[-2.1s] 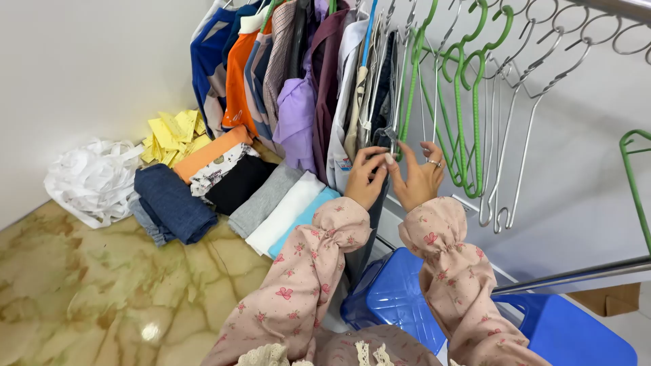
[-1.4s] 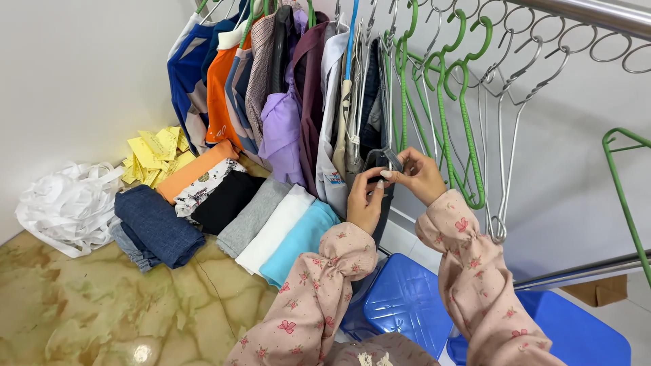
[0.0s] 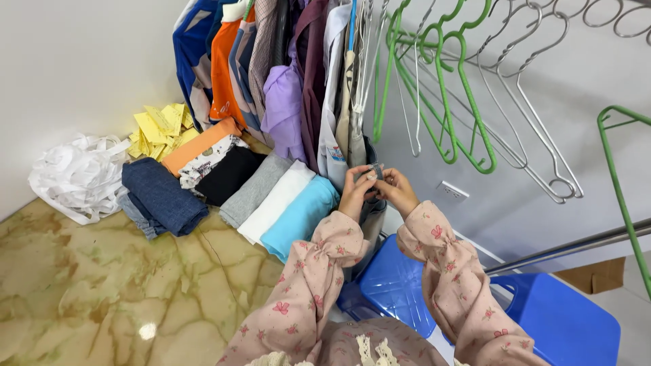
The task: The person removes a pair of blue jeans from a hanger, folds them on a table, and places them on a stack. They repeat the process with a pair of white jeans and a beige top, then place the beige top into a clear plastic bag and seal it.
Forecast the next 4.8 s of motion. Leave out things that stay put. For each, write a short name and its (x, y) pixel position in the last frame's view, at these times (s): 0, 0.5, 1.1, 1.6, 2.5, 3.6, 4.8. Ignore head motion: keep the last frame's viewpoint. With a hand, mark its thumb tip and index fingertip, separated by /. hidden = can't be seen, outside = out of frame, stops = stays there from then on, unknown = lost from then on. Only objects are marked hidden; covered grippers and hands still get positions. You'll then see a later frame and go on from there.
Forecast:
faded blue jeans: (370, 208) (365, 247) (351, 268) (304, 350) outside outside outside
left hand: (376, 177)/(370, 168) (343, 199)/(359, 179) (336, 205)/(347, 201) (299, 281)/(310, 283) outside outside outside
right hand: (372, 180)/(377, 178) (385, 210)/(384, 217) (372, 236)/(361, 222) (313, 324)/(303, 318) outside outside outside

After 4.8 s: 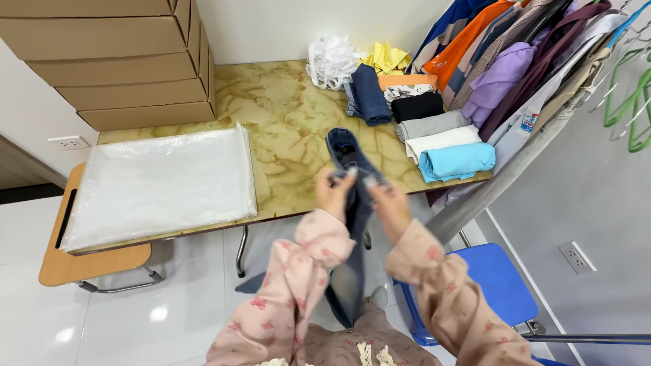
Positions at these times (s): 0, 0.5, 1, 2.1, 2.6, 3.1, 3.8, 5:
faded blue jeans: (351, 229) (362, 243) (365, 234) (333, 111) (332, 143) (332, 133) (334, 145) (330, 153)
left hand: (354, 172)/(344, 176) (363, 186)/(374, 184) (348, 184)/(343, 172) (307, 41)/(301, 36) (303, 106)/(301, 94) (298, 75)/(296, 79) (314, 130)/(321, 105) (313, 126)/(312, 121)
right hand: (360, 180)/(371, 182) (386, 186)/(403, 183) (404, 163)/(421, 159) (350, 19)/(364, 12) (341, 79)/(340, 65) (344, 102)/(341, 94) (350, 101)/(337, 94) (327, 121)/(326, 118)

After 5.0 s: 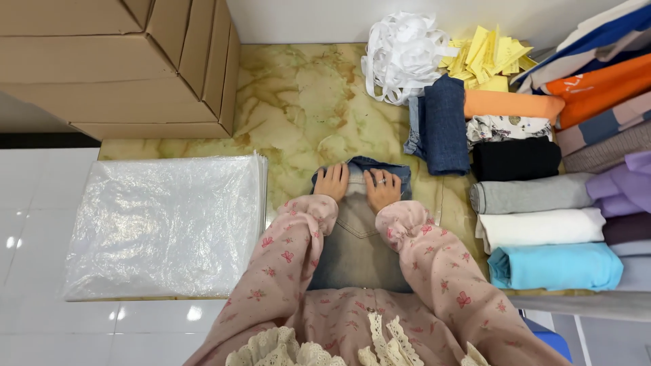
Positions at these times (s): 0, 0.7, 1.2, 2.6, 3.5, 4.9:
faded blue jeans: (360, 224) (362, 236) (359, 237) (347, 216) (350, 236) (357, 261)
left hand: (346, 172)/(346, 163) (346, 211)/(348, 195) (354, 182)/(352, 174) (333, 199)/(331, 165) (337, 230)/(327, 188) (329, 251)/(333, 239)
right hand: (366, 178)/(365, 172) (376, 223)/(371, 180) (377, 215)/(367, 186) (372, 194)/(355, 169) (373, 234)/(353, 192) (378, 255)/(373, 232)

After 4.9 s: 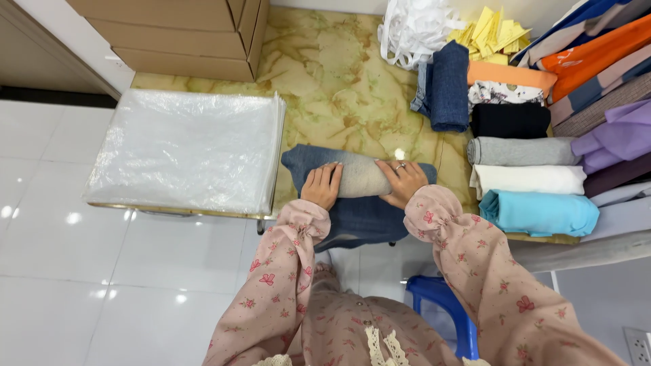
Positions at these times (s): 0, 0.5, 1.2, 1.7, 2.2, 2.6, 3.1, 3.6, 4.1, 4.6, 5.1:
faded blue jeans: (360, 188) (354, 157) (354, 157) (353, 166) (344, 188) (355, 202) (362, 204) (360, 163) (354, 141) (352, 148) (354, 163)
left hand: (336, 173)/(341, 164) (336, 116)/(341, 101) (341, 142)/(339, 101) (333, 151)/(340, 136) (336, 207)/(337, 187) (336, 175)/(348, 161) (335, 217)/(345, 184) (338, 143)/(345, 130) (329, 148)/(340, 118) (342, 159)/(346, 141) (347, 123)/(344, 111)
right hand: (379, 191)/(376, 163) (375, 133)/(370, 104) (364, 156)/(360, 133) (369, 176)/(356, 129) (363, 202)/(353, 156) (372, 227)/(360, 190) (380, 231)/(376, 176) (379, 165)/(378, 122) (377, 121)/(371, 106) (349, 107)/(357, 109) (348, 157)/(361, 135)

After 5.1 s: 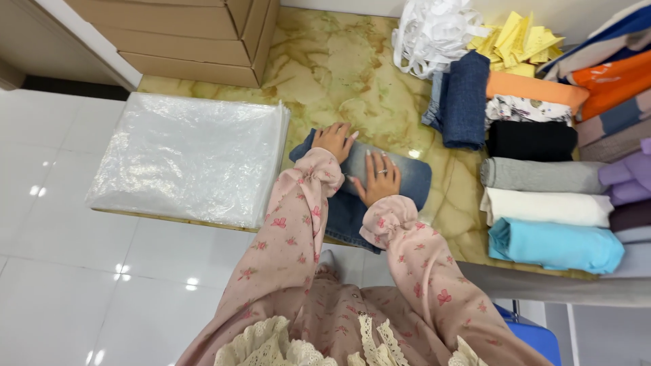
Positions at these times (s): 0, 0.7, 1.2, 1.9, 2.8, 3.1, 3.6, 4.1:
faded blue jeans: (358, 181) (357, 201) (351, 206) (366, 182) (372, 165) (371, 166) (404, 175) (447, 200)
left hand: (354, 138)/(351, 124) (333, 220)/(335, 194) (341, 235)/(317, 222) (387, 173)/(353, 182) (397, 169)/(362, 181) (387, 172)/(365, 173) (424, 185)/(395, 177) (459, 209)/(430, 195)
right hand: (351, 177)/(367, 154) (358, 238)/(357, 222) (362, 242)/(358, 199) (372, 218)/(386, 172) (369, 190)/(389, 163) (371, 190)/(397, 161) (401, 198)/(424, 177) (445, 218)/(472, 206)

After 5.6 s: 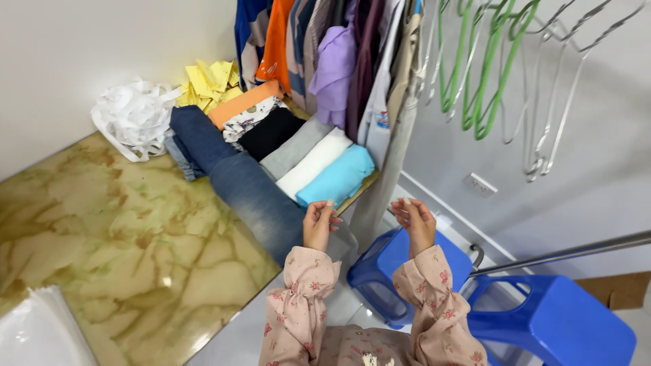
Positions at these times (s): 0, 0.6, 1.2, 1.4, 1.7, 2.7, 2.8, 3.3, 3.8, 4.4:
white jeans: (381, 188) (381, 188) (390, 163) (392, 164) (395, 164) (391, 202) (386, 208) (384, 225) (380, 261) (356, 313)
left hand: (331, 203)/(330, 205) (386, 154)/(386, 157) (411, 104)/(410, 97) (409, 104)/(412, 101) (405, 111)/(415, 107) (392, 151)/(394, 148) (391, 153)/(393, 150) (403, 163)/(409, 177) (397, 228)/(400, 223) (353, 266)/(346, 260)
right hand: (405, 199)/(402, 199) (401, 129)/(412, 104) (413, 97)/(424, 75) (411, 98)/(420, 85) (405, 98)/(414, 100) (400, 148)/(402, 160) (393, 160)/(398, 171) (417, 171)/(429, 175) (418, 231)/(432, 236) (382, 280)/(392, 282)

